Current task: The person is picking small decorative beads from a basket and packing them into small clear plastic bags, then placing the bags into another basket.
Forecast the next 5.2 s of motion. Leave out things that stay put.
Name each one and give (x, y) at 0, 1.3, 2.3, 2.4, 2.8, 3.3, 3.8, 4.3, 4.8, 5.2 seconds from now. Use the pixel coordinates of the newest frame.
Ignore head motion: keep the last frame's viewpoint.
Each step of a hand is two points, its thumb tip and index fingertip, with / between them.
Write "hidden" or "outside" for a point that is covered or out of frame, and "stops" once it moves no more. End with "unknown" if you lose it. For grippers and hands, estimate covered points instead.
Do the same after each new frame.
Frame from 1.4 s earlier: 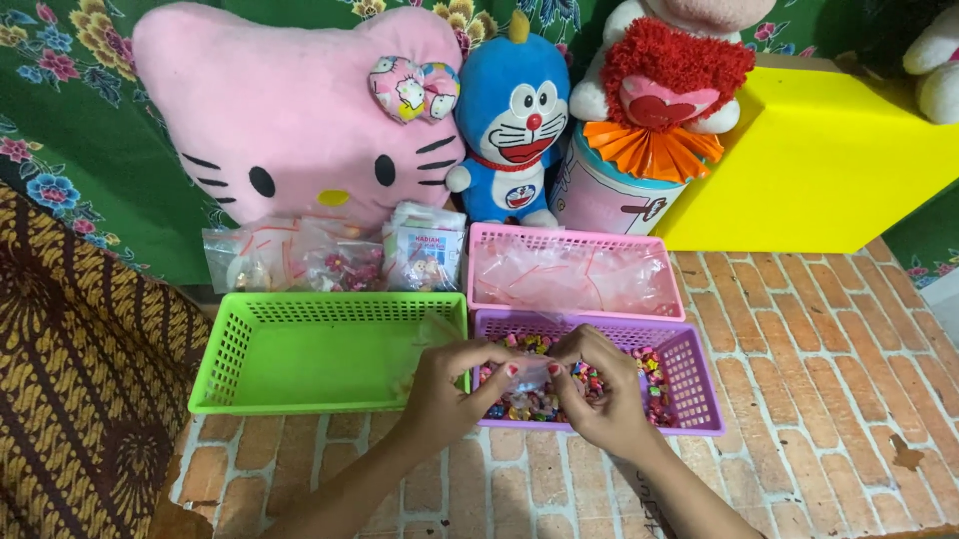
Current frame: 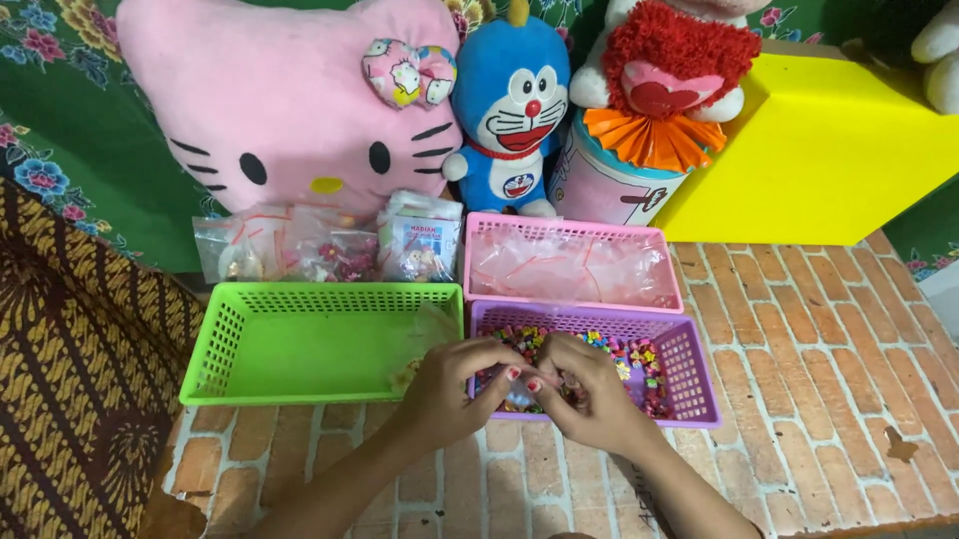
small clear bag of blue and pastel beads: (523, 389) (411, 350) stops
small clear bag with dark red flower bead: hidden hidden hidden hidden hidden hidden hidden (355, 243) (307, 221) (377, 352)
left hand: (517, 370)/(531, 370) (431, 365)/(397, 321) (401, 279)/(394, 288) (338, 252)/(329, 255) (341, 271)/(327, 248) (327, 263)/(326, 239) (273, 242)/(287, 234) (283, 242)/(269, 210) (311, 242)/(277, 198) (363, 349)/(370, 301)
right hand: (536, 379)/(550, 391) (520, 377)/(537, 394) (513, 383)/(528, 398) (512, 384)/(526, 397) (513, 384)/(523, 398) (521, 375)/(519, 389) (351, 258)/(343, 240) (374, 249)/(365, 227) (347, 239)/(322, 227) (343, 230)/(300, 201)

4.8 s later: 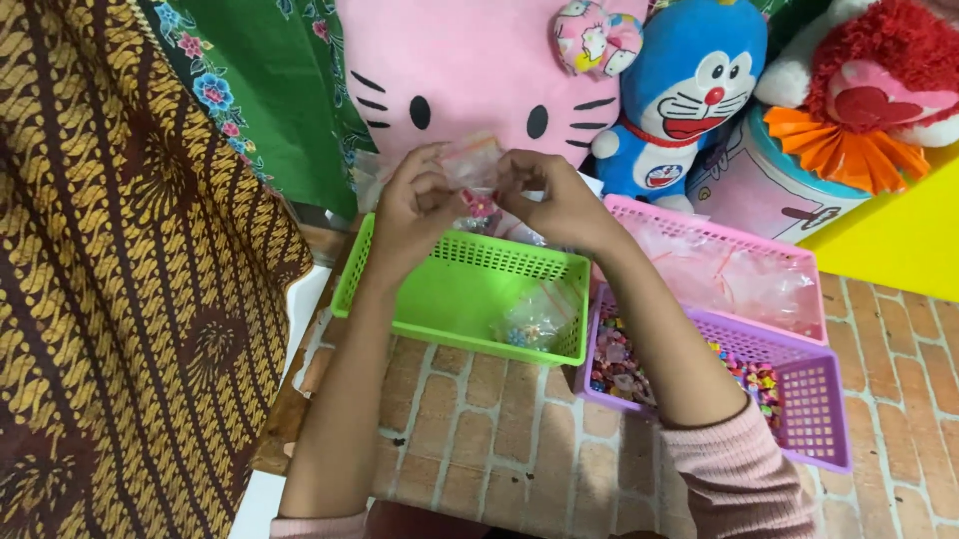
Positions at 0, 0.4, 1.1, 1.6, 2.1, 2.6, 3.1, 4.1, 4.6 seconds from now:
small clear bag with dark red flower bead: (474, 174) (502, 314) (487, 309) stops
small clear bag with pink flower bead: hidden hidden hidden hidden (486, 181) (486, 164) (517, 159) (482, 201) (471, 216)
left hand: (472, 195)/(447, 146) (496, 307)/(497, 263) (420, 182)/(428, 171) (422, 180)/(432, 176) (444, 190)/(446, 178) (464, 199)/(453, 154) (427, 190)/(442, 151) (440, 199)/(436, 198) (451, 202)/(429, 203)
right hand: (503, 198)/(483, 182) (503, 189)/(472, 153) (473, 230)/(467, 230) (458, 221)/(458, 223) (501, 189)/(498, 180) (496, 182)/(495, 171) (532, 162)/(526, 133) (488, 206)/(477, 202) (482, 229)/(465, 206)

